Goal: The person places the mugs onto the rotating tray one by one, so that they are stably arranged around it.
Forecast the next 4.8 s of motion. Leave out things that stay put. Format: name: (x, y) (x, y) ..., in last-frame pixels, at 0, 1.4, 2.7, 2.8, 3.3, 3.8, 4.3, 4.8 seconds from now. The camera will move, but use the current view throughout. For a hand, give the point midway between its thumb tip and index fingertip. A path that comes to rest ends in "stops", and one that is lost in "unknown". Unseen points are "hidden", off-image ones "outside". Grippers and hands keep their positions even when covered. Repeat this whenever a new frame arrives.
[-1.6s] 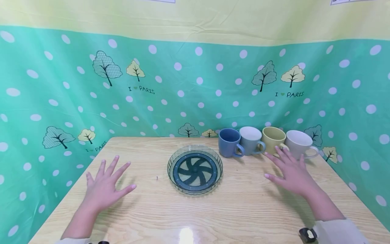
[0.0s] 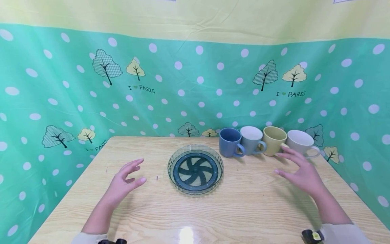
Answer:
left hand: (140, 170) (155, 169) (169, 169) stops
right hand: (276, 164) (295, 157) (313, 155) (314, 155) (317, 153) stops

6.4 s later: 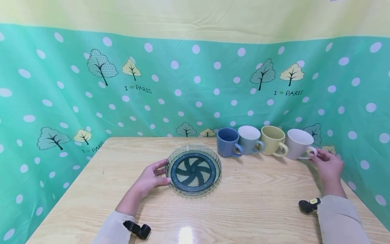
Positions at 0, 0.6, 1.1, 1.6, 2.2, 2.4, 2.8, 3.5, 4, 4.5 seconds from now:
white mug: (299, 144) (299, 145) (304, 146) (306, 145) (308, 142) (308, 141) (306, 139) (297, 136) (287, 136) (275, 136)
right hand: (311, 152) (314, 153) (319, 155) (323, 155) (327, 151) (328, 151) (326, 149) (318, 147) (310, 147) (298, 146)

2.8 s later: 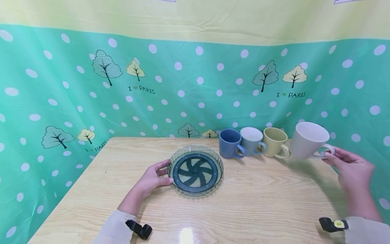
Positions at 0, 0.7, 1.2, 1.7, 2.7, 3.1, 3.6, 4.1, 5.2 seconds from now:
white mug: (308, 140) (300, 138) (289, 138) (278, 137) (255, 135) (248, 137) (239, 138) (229, 141) (211, 142)
right hand: (329, 151) (321, 149) (313, 148) (301, 147) (274, 144) (268, 145) (257, 146) (245, 148) (226, 146)

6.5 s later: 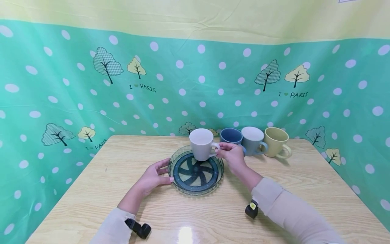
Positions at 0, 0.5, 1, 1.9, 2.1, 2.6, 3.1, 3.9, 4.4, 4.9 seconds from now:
left hand: (169, 170) (169, 170) (169, 170) (168, 159) (169, 160) (168, 163) (169, 166) stops
right hand: (215, 148) (213, 149) (214, 147) (219, 153) (220, 153) (228, 153) (241, 154) (263, 154) (283, 150) (296, 148)

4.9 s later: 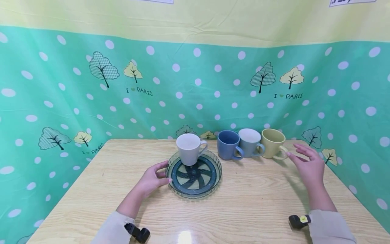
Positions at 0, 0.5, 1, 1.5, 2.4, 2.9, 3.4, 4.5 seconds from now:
right hand: (292, 148) (291, 149) (287, 152) (285, 151) (285, 152) (288, 153) (290, 153) (297, 154)

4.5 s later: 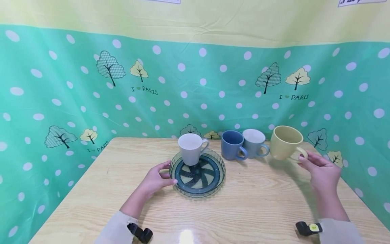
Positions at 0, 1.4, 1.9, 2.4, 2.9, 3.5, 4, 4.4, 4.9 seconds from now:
yellow mug: (285, 143) (278, 142) (270, 142) (264, 142) (259, 141) (251, 141) (242, 141) (236, 142) (228, 143)
right hand: (302, 155) (299, 154) (291, 153) (285, 152) (280, 150) (271, 149) (262, 148) (255, 148) (246, 149)

